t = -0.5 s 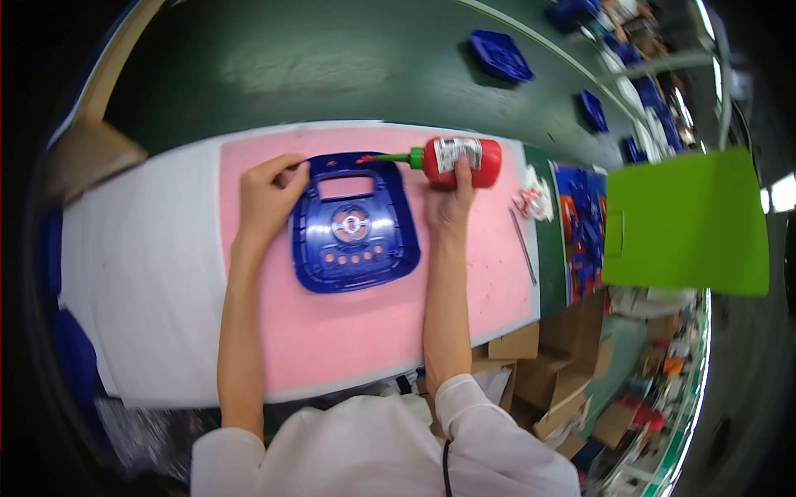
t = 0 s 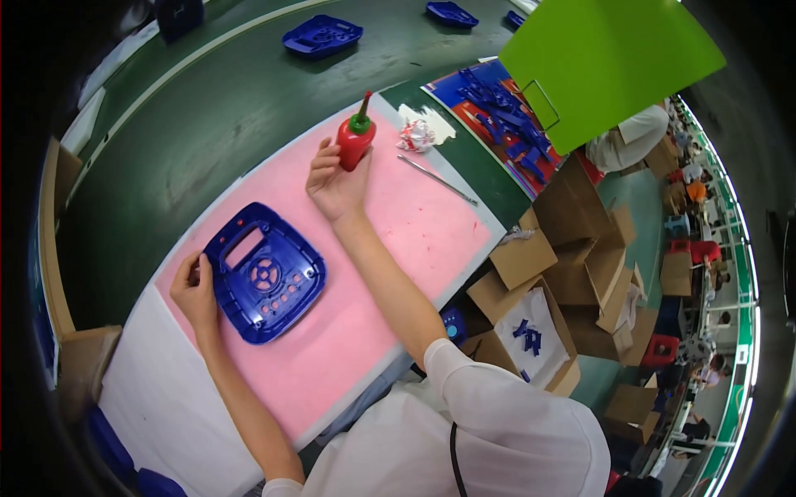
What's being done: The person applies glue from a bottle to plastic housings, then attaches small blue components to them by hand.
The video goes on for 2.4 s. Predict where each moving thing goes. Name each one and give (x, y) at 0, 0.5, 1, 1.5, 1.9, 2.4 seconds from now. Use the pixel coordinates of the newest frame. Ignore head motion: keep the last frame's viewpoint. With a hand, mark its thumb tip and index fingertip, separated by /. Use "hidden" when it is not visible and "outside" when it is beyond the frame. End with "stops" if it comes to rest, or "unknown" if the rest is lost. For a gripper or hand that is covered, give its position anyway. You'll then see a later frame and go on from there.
small blue plastic component: hidden (482, 120) (475, 124) (362, 211) (365, 212) (342, 204)
right hand: (373, 142)/(327, 137) (474, 131)/(481, 118) (475, 134)/(479, 127) (367, 213)/(369, 189) (375, 215)/(364, 199) (352, 214)/(337, 196)

